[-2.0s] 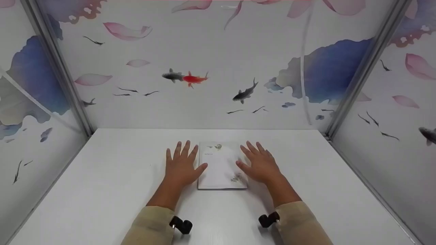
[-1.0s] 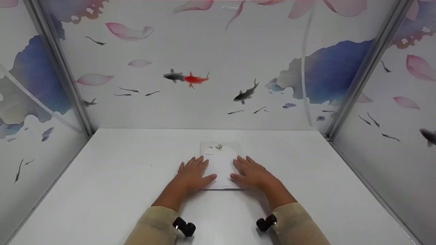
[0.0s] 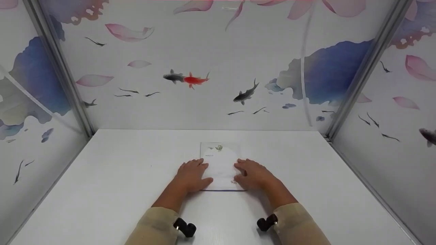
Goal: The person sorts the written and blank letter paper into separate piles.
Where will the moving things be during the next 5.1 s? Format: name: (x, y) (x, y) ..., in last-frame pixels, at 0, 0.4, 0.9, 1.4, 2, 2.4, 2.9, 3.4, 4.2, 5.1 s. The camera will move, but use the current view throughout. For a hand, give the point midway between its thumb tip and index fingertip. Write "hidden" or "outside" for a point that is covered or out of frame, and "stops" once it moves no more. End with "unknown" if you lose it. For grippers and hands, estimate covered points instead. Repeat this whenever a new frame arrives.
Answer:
white floral letter sheet with writing: (221, 165) (221, 165) (221, 165) (222, 165) (222, 164) (222, 163) (217, 161) (193, 161) (165, 170) (160, 169)
left hand: (214, 171) (214, 171) (215, 172) (209, 162) (204, 162) (204, 160) (198, 158) (175, 159) (148, 169) (153, 160)
right hand: (237, 171) (237, 172) (237, 174) (241, 164) (245, 163) (246, 163) (241, 161) (220, 159) (191, 167) (198, 162)

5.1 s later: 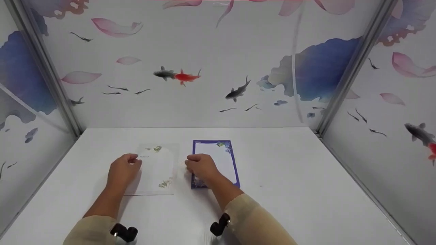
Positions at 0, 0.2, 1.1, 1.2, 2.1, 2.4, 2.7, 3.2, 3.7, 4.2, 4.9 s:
left hand: (144, 159) (157, 154) (200, 151) (201, 151) (211, 167) unknown
right hand: (190, 160) (200, 156) (236, 151) (236, 152) (225, 167) (225, 168) unknown

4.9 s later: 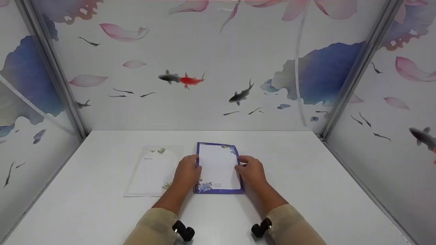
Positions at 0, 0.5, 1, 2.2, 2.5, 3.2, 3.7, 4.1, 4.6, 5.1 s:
purple-bordered letter sheet: (218, 167) (218, 164) (221, 164) (271, 168) stops
left hand: (203, 161) (201, 162) (203, 161) (253, 164) (254, 166) (254, 163) (232, 157) (211, 153) (200, 152) (203, 155)
right hand: (239, 162) (241, 162) (245, 161) (293, 165) (297, 166) (296, 162) (271, 156) (254, 154) (243, 154) (236, 160)

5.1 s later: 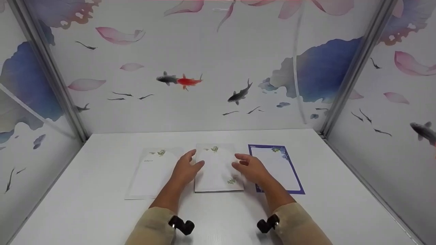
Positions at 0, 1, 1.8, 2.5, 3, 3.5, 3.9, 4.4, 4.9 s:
left hand: (203, 156) (215, 174) (214, 174) (210, 170) (210, 170) (208, 165) (202, 162) stops
right hand: (236, 160) (229, 175) (230, 177) (234, 172) (234, 171) (236, 167) (241, 164) stops

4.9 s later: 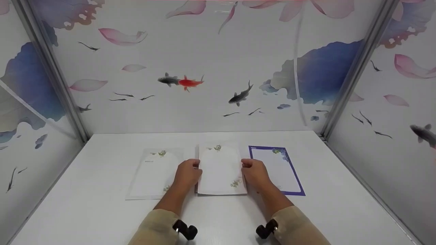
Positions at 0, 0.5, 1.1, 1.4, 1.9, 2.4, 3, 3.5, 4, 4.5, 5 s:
blank white floral letter sheet: (221, 167) (236, 164) (266, 165) (273, 167) stops
left hand: (204, 166) (219, 162) (247, 163) (256, 164) (259, 166) (259, 166) (240, 161) (213, 157) (202, 155) (208, 160) (217, 174)
right hand: (245, 165) (260, 161) (288, 163) (297, 166) (301, 168) (302, 166) (277, 160) (249, 159) (238, 157) (234, 160) (228, 174)

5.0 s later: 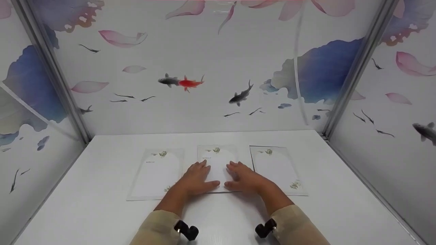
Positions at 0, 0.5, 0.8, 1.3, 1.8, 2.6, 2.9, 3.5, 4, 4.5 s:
white floral letter sheet with writing: (219, 167) (219, 167) (219, 168) (219, 166) (220, 167) (218, 164) (219, 163) (215, 162) (195, 161) (169, 167)
left hand: (217, 174) (218, 176) (217, 176) (214, 174) (211, 175) (202, 163) (202, 163) (196, 161) (176, 160) (150, 166)

